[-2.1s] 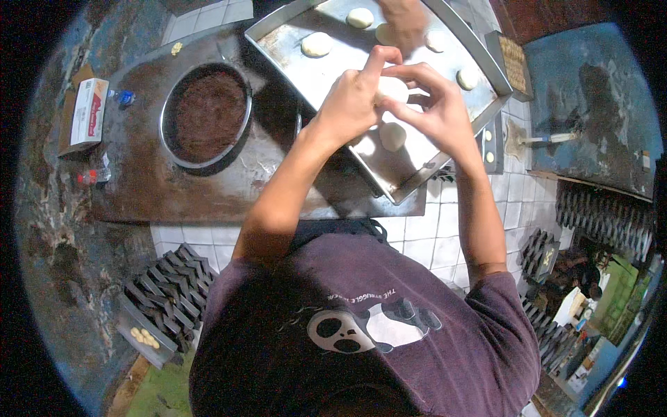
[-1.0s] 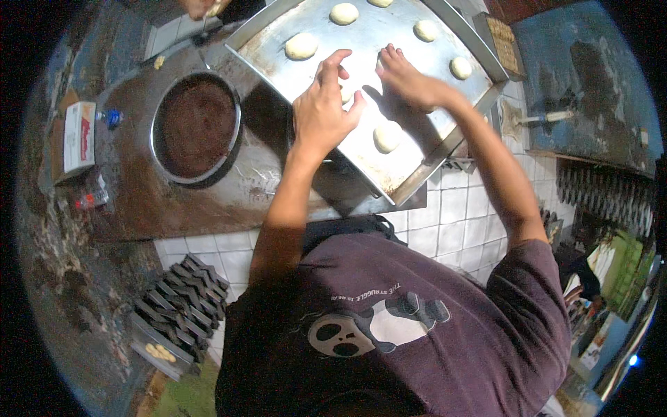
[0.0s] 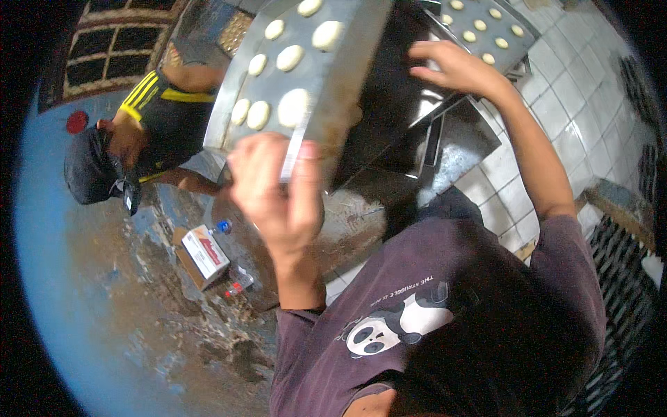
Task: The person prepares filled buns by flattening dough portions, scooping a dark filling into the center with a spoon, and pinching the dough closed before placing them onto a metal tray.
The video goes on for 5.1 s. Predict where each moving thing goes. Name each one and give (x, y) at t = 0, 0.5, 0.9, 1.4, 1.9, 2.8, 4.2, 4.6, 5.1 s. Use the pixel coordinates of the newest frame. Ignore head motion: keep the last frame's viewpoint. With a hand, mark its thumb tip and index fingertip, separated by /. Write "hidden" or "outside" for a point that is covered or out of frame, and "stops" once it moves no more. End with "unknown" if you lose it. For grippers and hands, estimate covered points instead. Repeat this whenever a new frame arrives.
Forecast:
pale dough bun: (290, 57) (282, 52) (287, 54) (311, 59) (322, 71) stops
metal baking tray: (297, 73) (286, 72) (284, 80) (311, 84) (308, 105) stops
pale dough bun: hidden (332, 121) (373, 161) (423, 216) (296, 214) (304, 253) (283, 253) (291, 247) (286, 255)
metal spoon: (370, 210) (370, 210) (370, 210) (370, 210) (370, 210) (370, 210) (282, 250) (345, 217) hidden
left hand: (315, 146)/(302, 149) (280, 128)/(270, 128) (316, 125)/(301, 130) (394, 148)/(380, 147) (257, 207)/(290, 208) (304, 254)/(300, 247) (288, 253)/(278, 250) (295, 248)/(287, 242) (293, 264)/(287, 248)
right hand: (417, 67)/(416, 58) (345, 125)/(339, 123) (330, 123)/(321, 114) (420, 203)/(408, 201) (298, 238)/(293, 217) (377, 205)/(373, 200) (299, 247)/(281, 252) (354, 223)/(344, 212) (280, 259)/(278, 250)

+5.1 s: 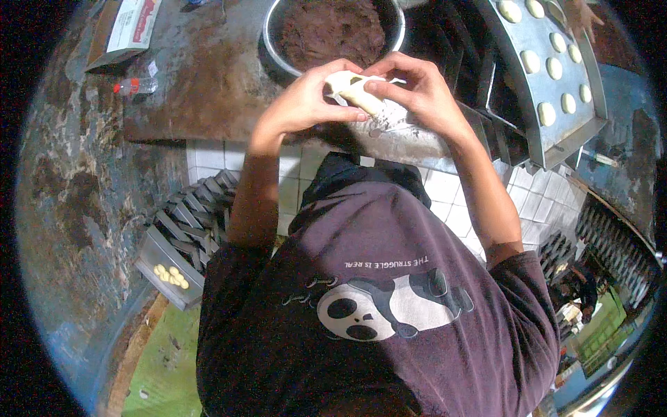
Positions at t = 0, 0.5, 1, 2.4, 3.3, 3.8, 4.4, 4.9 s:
pale dough bun: (352, 91) (365, 80) (374, 84) (540, 113) (560, 126) stops
pale dough bun: hidden hidden (512, 77) (512, 77) (512, 77) (510, 77) (496, 74) (413, 57)
left hand: (366, 112)/(367, 85) (357, 73)/(368, 67) (380, 68)/(383, 62) (549, 125)/(562, 98) (503, 92)/(505, 69) (493, 77)/(494, 67) (484, 34)/(487, 60) (391, 15)/(408, 32)
right hand: (370, 91)/(367, 76) (371, 96)/(370, 60) (381, 103)/(373, 52) (560, 142)/(568, 115) (566, 116)/(561, 96) (517, 95)/(509, 74) (490, 82)/(486, 67) (429, 15)/(416, 30)

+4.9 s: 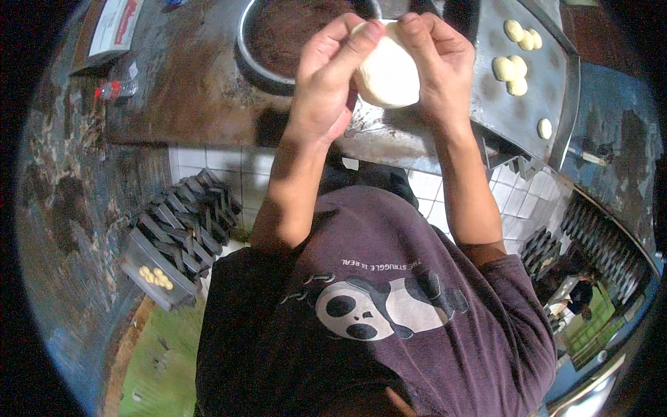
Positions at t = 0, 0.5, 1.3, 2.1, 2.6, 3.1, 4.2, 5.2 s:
pale dough bun: (388, 65) (308, 94) (234, 108) (259, 83) (294, 90) (380, 101) (500, 91) (528, 116)
metal spoon: hidden (365, 97) (337, 55) (269, 76) (349, 108) hidden hidden hidden
left hand: (366, 21)/(385, 38) (323, 107)/(314, 82) (261, 104)/(249, 99) (282, 86)/(263, 70) (316, 97)/(306, 80) (388, 123)/(390, 93) (524, 101)/(505, 74) (536, 123)/(547, 98)
right hand: (408, 19)/(394, 34) (359, 99)/(365, 93) (348, 56)/(350, 55) (309, 87)/(276, 74) (351, 122)/(356, 99) (398, 104)/(392, 87) (519, 109)/(510, 90) (547, 138)/(552, 117)

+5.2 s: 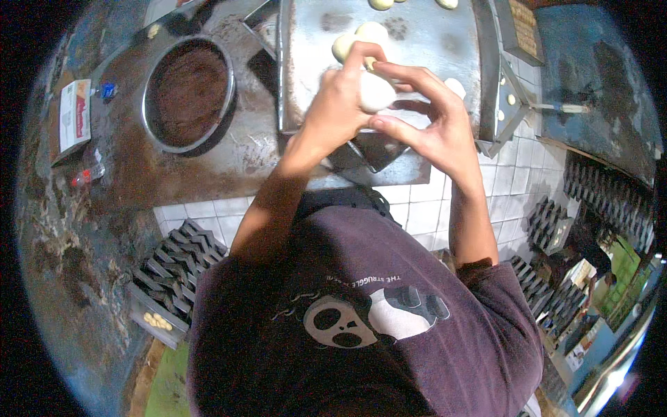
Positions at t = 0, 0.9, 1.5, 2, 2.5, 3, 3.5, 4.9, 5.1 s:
pale dough bun: (375, 92) (429, 58) (454, 43) stops
pale dough bun: (376, 58) (376, 58) (354, 87) (197, 128) (178, 160) (151, 181) (149, 181) (179, 158) (211, 162)
metal spoon: hidden hidden hidden hidden hidden (235, 131) (215, 119) (251, 155) hidden
left hand: (387, 96)/(377, 55) (334, 93)/(326, 63) (305, 70)/(317, 61) (165, 101)/(206, 102) (191, 158)/(184, 139) (162, 185)/(159, 177) (162, 179)/(157, 173) (195, 158)/(190, 150) (225, 178)/(224, 160)
right hand: (381, 112)/(386, 77) (444, 41)/(446, 23) (367, 79)/(357, 81) (191, 106)/(205, 99) (190, 116)/(210, 121) (245, 144)/(237, 137) (221, 119)/(227, 117) (255, 160)/(253, 145) (208, 190)/(192, 143)

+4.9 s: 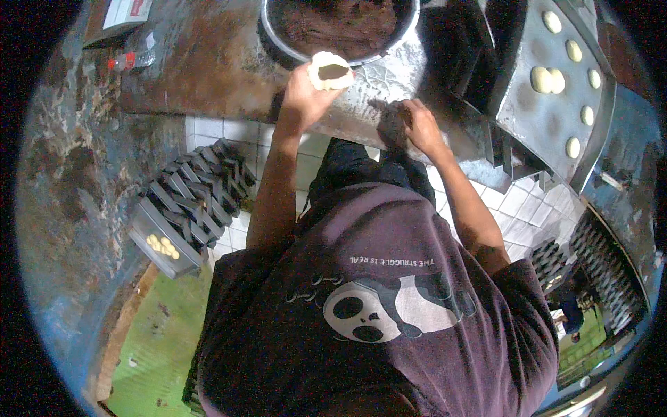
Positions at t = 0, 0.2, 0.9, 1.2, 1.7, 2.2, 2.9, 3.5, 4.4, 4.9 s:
pale dough bun: (330, 72) (394, 101) (513, 136) (528, 145) (530, 135) (562, 135) (570, 143) (544, 129) (553, 129) (553, 129)
pale dough bun: (541, 79) (541, 79) (541, 79) (541, 79) (541, 79) (541, 79) (541, 79) (541, 79) (563, 108) (500, 77)
left hand: (352, 82)/(342, 69) (398, 124)/(398, 103) (496, 118)/(499, 107) (514, 117)/(505, 108) (530, 124)/(524, 114) (563, 132)/(562, 107) (561, 141)/(572, 115) (526, 115)/(534, 98) (565, 83)/(559, 92) (495, 25)/(517, 46)
right hand: (397, 113)/(399, 96) (400, 134)/(405, 73) (503, 155)/(517, 109) (534, 152)/(535, 124) (540, 154)/(555, 121) (552, 146)/(550, 120) (568, 166)/(576, 137) (533, 134)/(545, 104) (571, 124)/(569, 103) (526, 46)/(508, 51)

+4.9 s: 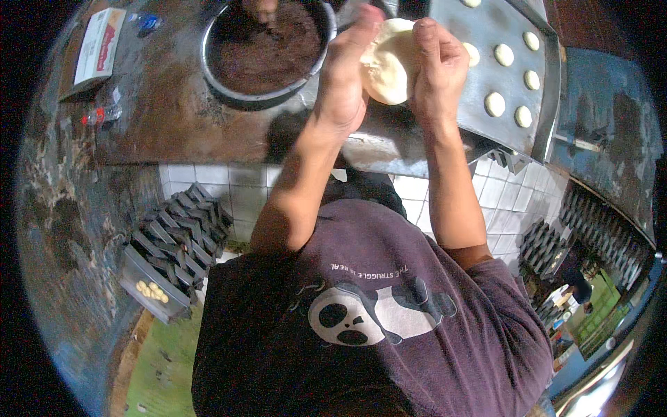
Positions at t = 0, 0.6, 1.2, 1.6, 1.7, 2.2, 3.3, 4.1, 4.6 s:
pale dough bun: (390, 63) (292, 107) (200, 135) (198, 132) (199, 131) (202, 122) (251, 104) (353, 100) (419, 86)
metal spoon: hidden hidden (273, 83) (266, 75) (267, 76) (260, 79) (314, 119) hidden hidden
left hand: (362, 15)/(400, 26) (308, 121)/(298, 91) (210, 139)/(195, 127) (208, 133)/(196, 124) (209, 132)/(197, 123) (213, 128)/(199, 119) (269, 111)/(264, 99) (358, 98)/(367, 85) (425, 91)/(424, 79)
right hand: (404, 22)/(393, 34) (318, 93)/(337, 100) (294, 84)/(281, 74) (274, 83)/(270, 76) (272, 84)/(276, 79) (272, 83)/(269, 76) (321, 136)/(324, 111) (361, 138)/(363, 52) (445, 95)/(441, 66)

